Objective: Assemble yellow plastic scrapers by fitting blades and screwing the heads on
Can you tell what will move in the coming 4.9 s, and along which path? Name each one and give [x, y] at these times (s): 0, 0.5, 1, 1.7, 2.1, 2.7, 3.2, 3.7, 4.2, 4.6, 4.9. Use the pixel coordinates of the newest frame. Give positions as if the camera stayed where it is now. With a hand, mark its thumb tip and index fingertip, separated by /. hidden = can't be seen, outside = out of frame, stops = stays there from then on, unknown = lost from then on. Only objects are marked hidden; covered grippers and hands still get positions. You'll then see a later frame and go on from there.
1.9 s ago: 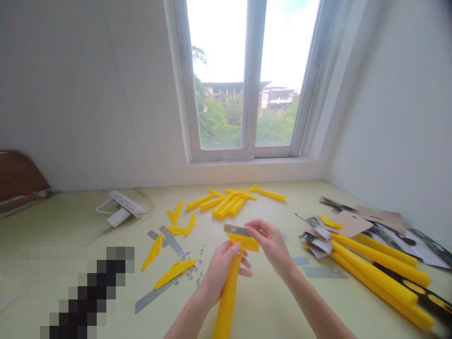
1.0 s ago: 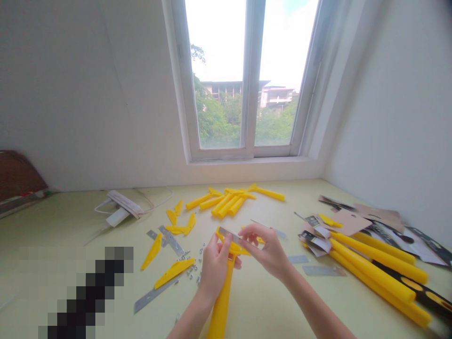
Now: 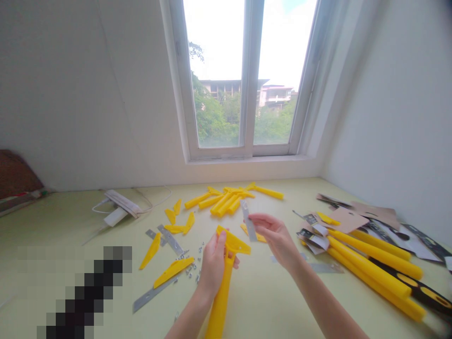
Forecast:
yellow plastic scraper handle: [223, 287] [229, 289] [225, 289] [226, 288] [233, 287] [241, 286] [246, 286] [249, 286] [248, 287] [245, 286] [241, 286]
grey metal blade with holes: [249, 222] [244, 238] [238, 242] [228, 234] stops
left hand: [227, 232]/[233, 234] [242, 243]/[247, 244] [237, 236]/[241, 239] [226, 234]/[230, 241] [226, 233]/[231, 236] [222, 233]/[227, 231] [224, 233]/[230, 232] [226, 234]/[232, 231] [224, 234]/[230, 234] [223, 233]/[228, 231] [231, 238]/[238, 238]
right hand: [254, 226]/[248, 219] [245, 229]/[241, 232] [242, 235]/[234, 236] [243, 241]/[238, 243] [245, 237]/[240, 236] [246, 233]/[239, 231] [247, 233]/[241, 229] [249, 231]/[241, 226] [248, 232]/[241, 230] [243, 232]/[239, 237] [243, 233]/[246, 243]

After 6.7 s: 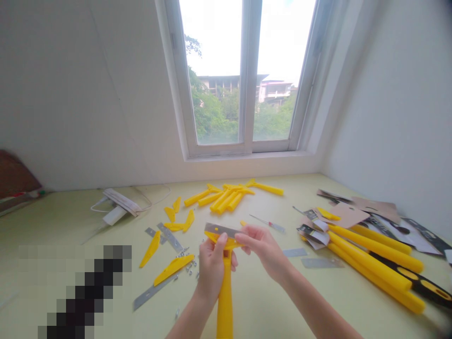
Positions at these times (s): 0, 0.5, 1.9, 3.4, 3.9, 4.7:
grey metal blade with holes: [224, 232] [223, 233] [243, 214] [228, 233] [227, 233] [231, 231]
left hand: [226, 234]/[233, 243] [226, 234]/[234, 245] [237, 235]/[236, 248] [230, 233]/[235, 242] [228, 233]/[231, 241] [222, 231]/[227, 230]
right hand: [238, 236]/[243, 243] [238, 239]/[247, 246] [251, 220]/[252, 218] [240, 235]/[237, 233] [238, 237]/[235, 239] [244, 236]/[247, 241]

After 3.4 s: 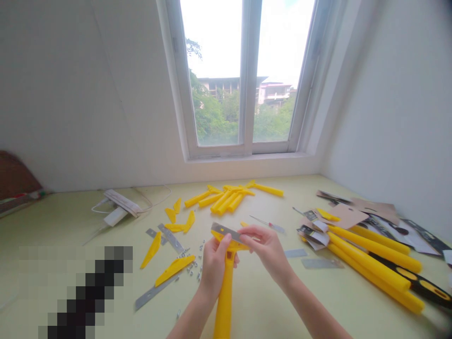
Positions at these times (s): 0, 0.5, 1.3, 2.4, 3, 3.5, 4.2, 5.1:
yellow plastic scraper handle: [227, 287] [227, 288] [236, 286] [237, 288] [243, 286] [232, 289] [230, 292] [231, 294]
left hand: [231, 233]/[236, 242] [229, 234]/[232, 241] [223, 231]/[228, 231] [221, 233]/[226, 237] [225, 233]/[232, 230] [230, 238]/[236, 248] [232, 238]/[237, 242] [234, 238]/[238, 243]
right hand: [241, 235]/[237, 234] [239, 237]/[235, 239] [245, 236]/[248, 241] [242, 238]/[244, 243] [247, 234]/[255, 242] [243, 235]/[243, 247] [244, 239]/[254, 248] [241, 242]/[247, 250]

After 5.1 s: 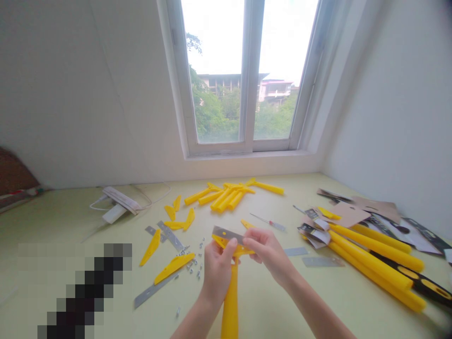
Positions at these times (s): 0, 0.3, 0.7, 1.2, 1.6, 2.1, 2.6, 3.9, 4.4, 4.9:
yellow plastic scraper handle: [232, 293] [232, 293] [230, 294] [224, 290] [217, 284] [220, 287] [224, 289] [227, 292] stops
grey metal blade with holes: [232, 236] [231, 236] [230, 236] [225, 231] [217, 226] [224, 230] [225, 230] hidden hidden hidden
yellow plastic clamp plate: [248, 225] [248, 225] [248, 225] [248, 225] [248, 225] [251, 232] [239, 234] [231, 242] [229, 243] [227, 244]
left hand: [235, 237]/[239, 241] [236, 237]/[241, 240] [234, 236]/[238, 242] [230, 231]/[233, 235] [220, 224]/[221, 229] [227, 229]/[229, 234] [233, 234]/[236, 238] [220, 231]/[236, 245] [219, 230]/[230, 241] [218, 229]/[231, 241]
right hand: [242, 241]/[248, 248] [244, 243]/[250, 249] [242, 240]/[248, 247] [240, 233]/[238, 243] [257, 228]/[254, 227] [256, 234]/[253, 228] [241, 232]/[240, 233] [242, 239]/[238, 237] [239, 240]/[235, 239] [240, 238]/[234, 239]

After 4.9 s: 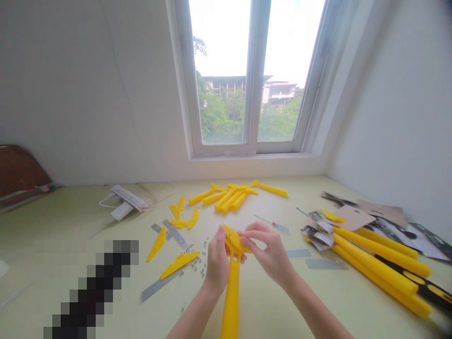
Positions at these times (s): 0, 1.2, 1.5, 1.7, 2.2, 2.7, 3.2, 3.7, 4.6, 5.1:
yellow plastic scraper handle: [233, 289] [232, 286] [234, 284] [233, 282] [235, 281] [232, 282] [221, 270] [223, 276] [231, 282] [232, 281]
grey metal blade with holes: hidden [232, 228] [240, 231] [235, 228] [236, 225] [239, 224] [218, 212] [228, 218] [233, 224] [234, 225]
yellow plastic clamp plate: [235, 239] [233, 237] [239, 237] [236, 234] [236, 232] [238, 231] [218, 219] [225, 225] [231, 230] [232, 231]
left hand: [223, 227]/[236, 239] [239, 233]/[243, 240] [237, 232]/[243, 236] [235, 230]/[240, 233] [238, 232]/[243, 234] [239, 234]/[242, 243] [220, 221]/[220, 231] [229, 226]/[229, 234] [237, 231]/[237, 238] [239, 232]/[237, 239]
right hand: [244, 237]/[238, 238] [244, 241]/[235, 236] [247, 235]/[242, 222] [245, 232]/[243, 236] [247, 232]/[252, 240] [248, 229]/[252, 239] [252, 241]/[246, 240] [249, 233]/[247, 236] [244, 232]/[240, 234] [245, 235]/[242, 236]

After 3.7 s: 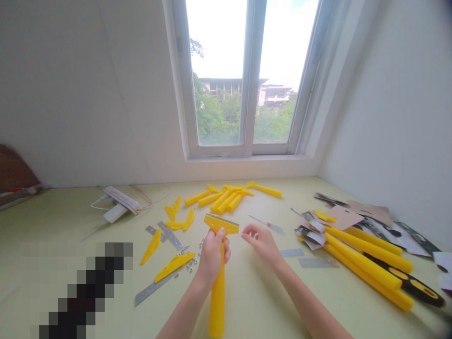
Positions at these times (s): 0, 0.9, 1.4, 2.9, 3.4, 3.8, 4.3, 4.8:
yellow plastic scraper handle: [219, 277] [226, 283] [227, 282] hidden [234, 300] [233, 297] [233, 294] [233, 293]
yellow plastic clamp plate: [221, 226] [227, 231] [228, 232] hidden hidden hidden [235, 246] [234, 245]
small metal screw: hidden hidden hidden hidden hidden [204, 233] [233, 239] [232, 240]
left hand: [225, 227]/[225, 235] [233, 232]/[232, 239] [234, 233]/[233, 240] unknown
right hand: [245, 234]/[243, 237] [240, 233]/[236, 235] [241, 236]/[238, 237] [207, 234]/[199, 233] [210, 236]/[205, 239] [209, 230]/[206, 232] [235, 239]/[234, 240] [234, 241]/[233, 240]

